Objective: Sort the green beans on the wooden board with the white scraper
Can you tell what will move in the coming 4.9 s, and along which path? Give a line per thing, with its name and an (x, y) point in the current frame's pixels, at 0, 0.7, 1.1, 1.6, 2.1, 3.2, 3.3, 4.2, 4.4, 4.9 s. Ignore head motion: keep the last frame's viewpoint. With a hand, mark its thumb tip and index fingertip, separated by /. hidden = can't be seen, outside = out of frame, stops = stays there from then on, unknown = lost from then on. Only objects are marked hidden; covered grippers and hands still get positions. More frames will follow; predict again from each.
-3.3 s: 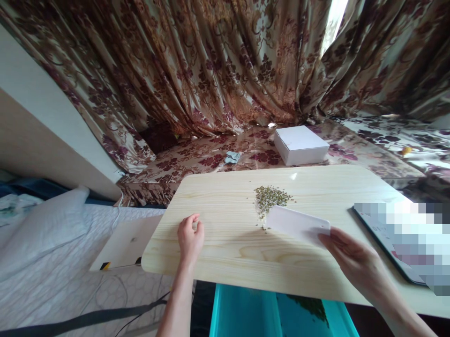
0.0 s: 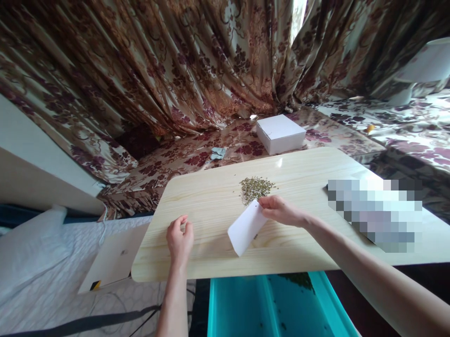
white plastic scraper: (247, 227) (287, 287) (282, 208) (274, 204) (269, 204) (260, 205) (248, 206) (228, 223) (231, 226) (247, 239)
right hand: (265, 214)/(260, 216) (302, 263)/(306, 270) (301, 213)/(299, 210) (290, 209)/(291, 209) (286, 206)/(285, 205) (276, 202)/(274, 204) (266, 201)/(263, 203) (243, 212)/(238, 212) (246, 213)/(242, 214) (264, 223)/(259, 225)

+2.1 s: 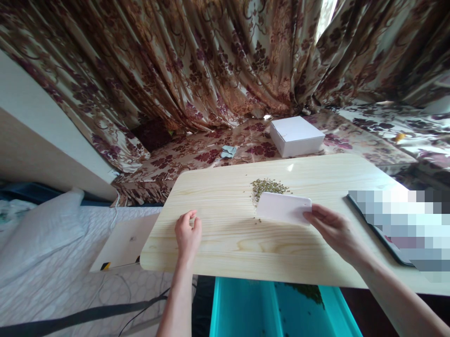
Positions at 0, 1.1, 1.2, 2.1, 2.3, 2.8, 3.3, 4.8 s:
white plastic scraper: (283, 209) (273, 209) (261, 208) (237, 224) (241, 227) (257, 243) (287, 294) (306, 204)
right hand: (303, 213)/(301, 212) (292, 208)/(289, 210) (280, 205)/(277, 207) (254, 214)/(248, 213) (257, 215)/(252, 216) (276, 228)/(270, 230) (308, 269)/(302, 275) (329, 212)/(327, 208)

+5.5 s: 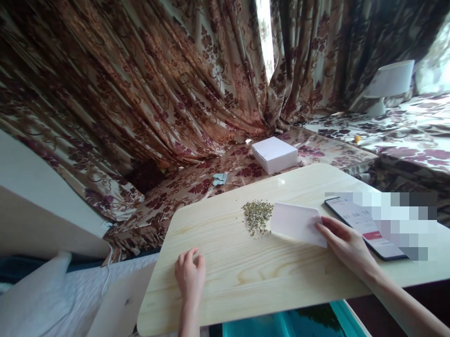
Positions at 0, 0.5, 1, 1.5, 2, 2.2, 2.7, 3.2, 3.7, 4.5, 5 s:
white plastic scraper: (298, 224) (296, 225) (292, 224) (288, 219) (282, 217) (280, 218) (293, 219) (291, 222) (287, 222) (284, 223) (277, 224)
left hand: (196, 255)/(197, 250) (196, 254)/(197, 250) (197, 255)/(197, 251) (197, 255)/(198, 251) (197, 256)/(198, 251) (196, 256)/(198, 251) (203, 259)/(189, 244) (203, 262)/(193, 248) (203, 261)/(195, 249) stops
right hand: (316, 224)/(312, 220) (314, 226)/(313, 221) (308, 224)/(306, 220) (302, 217)/(301, 216) (296, 215)/(294, 214) (294, 216)/(291, 215) (309, 217)/(307, 215) (306, 218)/(304, 219) (302, 219)/(300, 218) (297, 220)/(296, 220) (288, 219)/(286, 220)

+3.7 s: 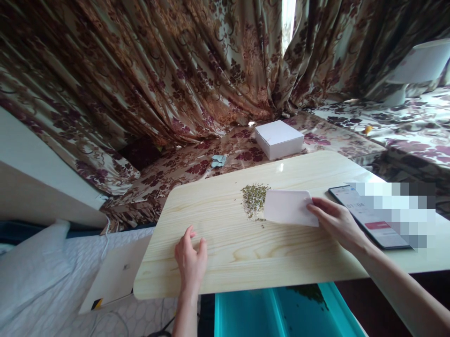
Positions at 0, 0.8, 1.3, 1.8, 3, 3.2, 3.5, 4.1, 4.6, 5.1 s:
white plastic scraper: (290, 207) (286, 208) (278, 208) (280, 223) (286, 206) (286, 208) (283, 205) (290, 210) (287, 211) (286, 213)
right hand: (306, 204)/(303, 203) (301, 205)/(299, 205) (292, 203)/(289, 204) (292, 212)/(286, 215) (301, 205)/(301, 205) (302, 206)/(300, 205) (297, 202)/(296, 204) (306, 208)/(305, 210) (303, 207)/(301, 209) (303, 210)/(301, 211)

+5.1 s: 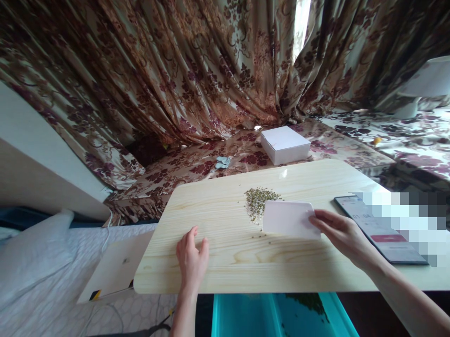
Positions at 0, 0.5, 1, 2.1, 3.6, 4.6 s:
white plastic scraper: (290, 219) (289, 219) (285, 216) (237, 227) (268, 266) (305, 278)
right hand: (308, 217)/(306, 218) (306, 218)/(303, 217) (300, 215)/(298, 214) (252, 219)/(247, 218) (286, 246)/(279, 247) (328, 269)/(319, 270)

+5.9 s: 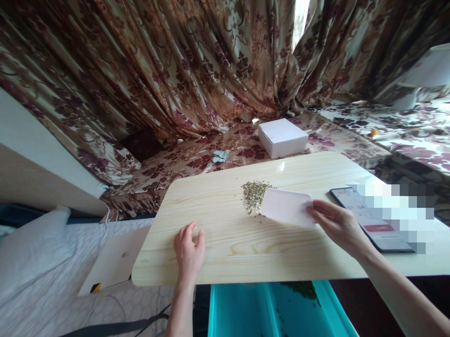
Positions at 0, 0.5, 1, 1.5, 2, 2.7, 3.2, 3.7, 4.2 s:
white plastic scraper: (288, 207) (292, 208) (289, 207) (290, 212) (293, 214) (289, 212) (288, 216) stops
right hand: (307, 210)/(304, 206) (313, 211)/(309, 207) (309, 211)/(306, 207) (311, 214)/(306, 210) (314, 216)/(308, 212) (310, 214)/(306, 210) (308, 216)/(304, 214) (302, 216)/(300, 216) (303, 214)/(300, 214)

